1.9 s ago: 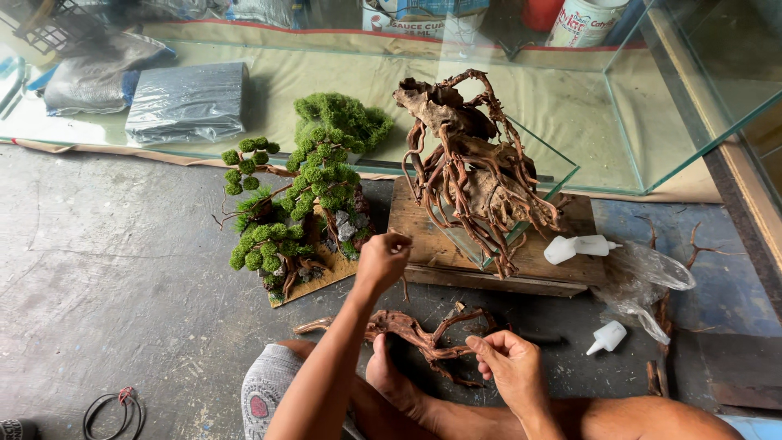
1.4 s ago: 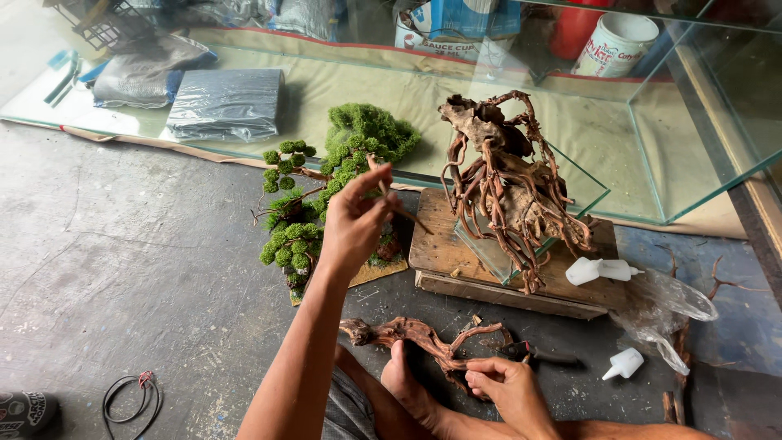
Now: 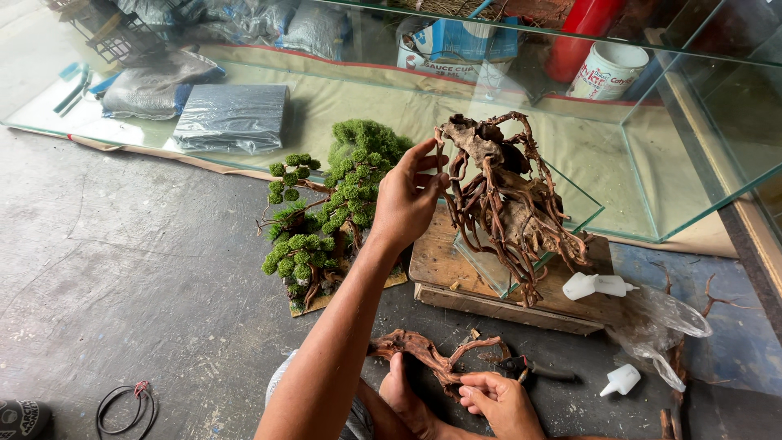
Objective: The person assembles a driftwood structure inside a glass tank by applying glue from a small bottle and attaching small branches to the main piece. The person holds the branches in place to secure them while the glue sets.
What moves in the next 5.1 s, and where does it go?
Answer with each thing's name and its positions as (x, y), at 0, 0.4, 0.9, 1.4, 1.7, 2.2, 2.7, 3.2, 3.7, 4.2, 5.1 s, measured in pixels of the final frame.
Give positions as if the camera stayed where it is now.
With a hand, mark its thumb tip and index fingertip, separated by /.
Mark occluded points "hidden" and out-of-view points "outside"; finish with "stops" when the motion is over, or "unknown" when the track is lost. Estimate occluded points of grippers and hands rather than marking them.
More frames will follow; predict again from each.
left hand: (446, 179)/(435, 140) (443, 177)/(436, 143) (445, 168)/(437, 136) (441, 166)/(438, 139) (439, 167)/(437, 138) (446, 167)/(441, 138) (441, 165)/(438, 142) (448, 167)/(441, 143) (444, 171)/(444, 152) (448, 173)/(452, 159) (440, 171)/(443, 167)

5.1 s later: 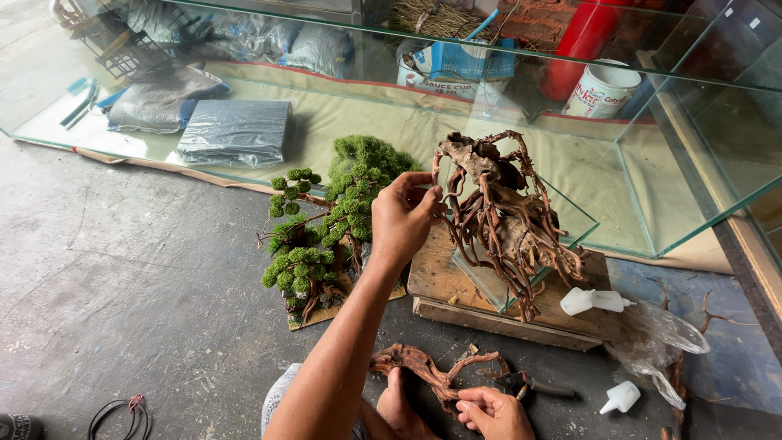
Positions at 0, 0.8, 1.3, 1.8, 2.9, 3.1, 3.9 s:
small thin brown twig: (436, 187) (443, 186) (447, 185) (448, 182) stops
left hand: (437, 188)/(440, 184) (447, 182)/(446, 182) (452, 183)/(444, 159) stops
right hand: (463, 408)/(458, 396) (464, 408)/(458, 397) (462, 409)/(457, 399) (461, 408)/(461, 404) (480, 143)/(473, 135) (464, 135)/(457, 131) (452, 150)/(447, 147)

